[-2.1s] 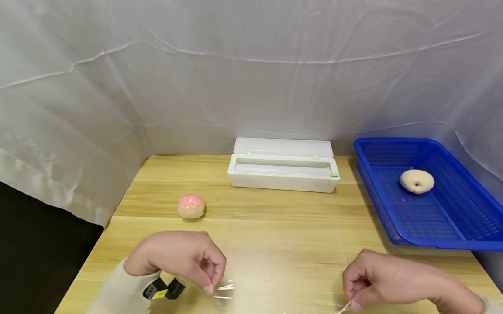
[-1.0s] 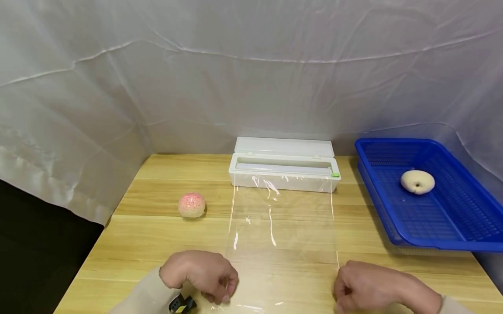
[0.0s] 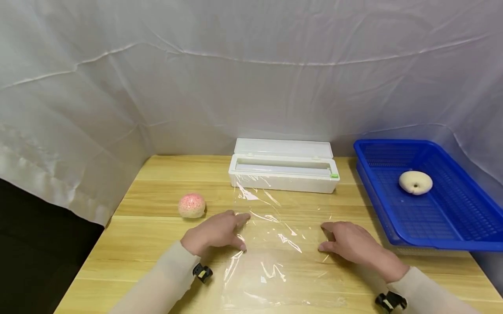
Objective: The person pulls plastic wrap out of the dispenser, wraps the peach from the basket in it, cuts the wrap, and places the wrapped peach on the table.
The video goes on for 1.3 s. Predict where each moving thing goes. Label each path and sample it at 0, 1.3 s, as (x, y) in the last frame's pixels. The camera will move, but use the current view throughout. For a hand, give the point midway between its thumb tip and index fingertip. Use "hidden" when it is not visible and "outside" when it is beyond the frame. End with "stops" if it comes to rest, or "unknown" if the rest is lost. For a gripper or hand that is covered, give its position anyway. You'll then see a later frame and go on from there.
left hand: (250, 229) (250, 211)
right hand: (321, 236) (319, 198)

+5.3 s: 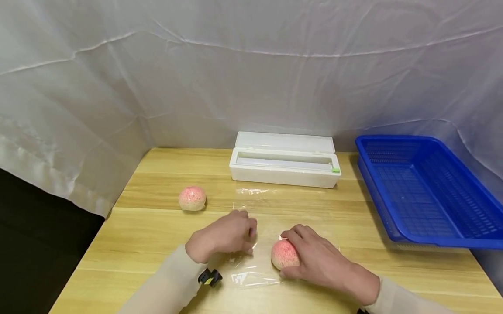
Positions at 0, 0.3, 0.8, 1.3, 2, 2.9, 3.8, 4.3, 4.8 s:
clear plastic wrap sheet: (284, 234) (284, 234) (284, 232) (284, 232) (285, 230) (286, 225) (284, 221) (281, 219) hidden
pink and cream peach: (286, 255) (287, 260) (287, 251) (288, 251) (288, 251) (286, 245) (283, 232) (281, 228) hidden
left hand: (253, 246) (249, 281) (249, 287) (253, 279) (256, 253) (291, 242) (287, 223) (284, 214) unknown
right hand: (282, 255) (284, 260) (288, 253) (308, 281) (318, 270) (318, 255) (307, 234) (284, 228) unknown

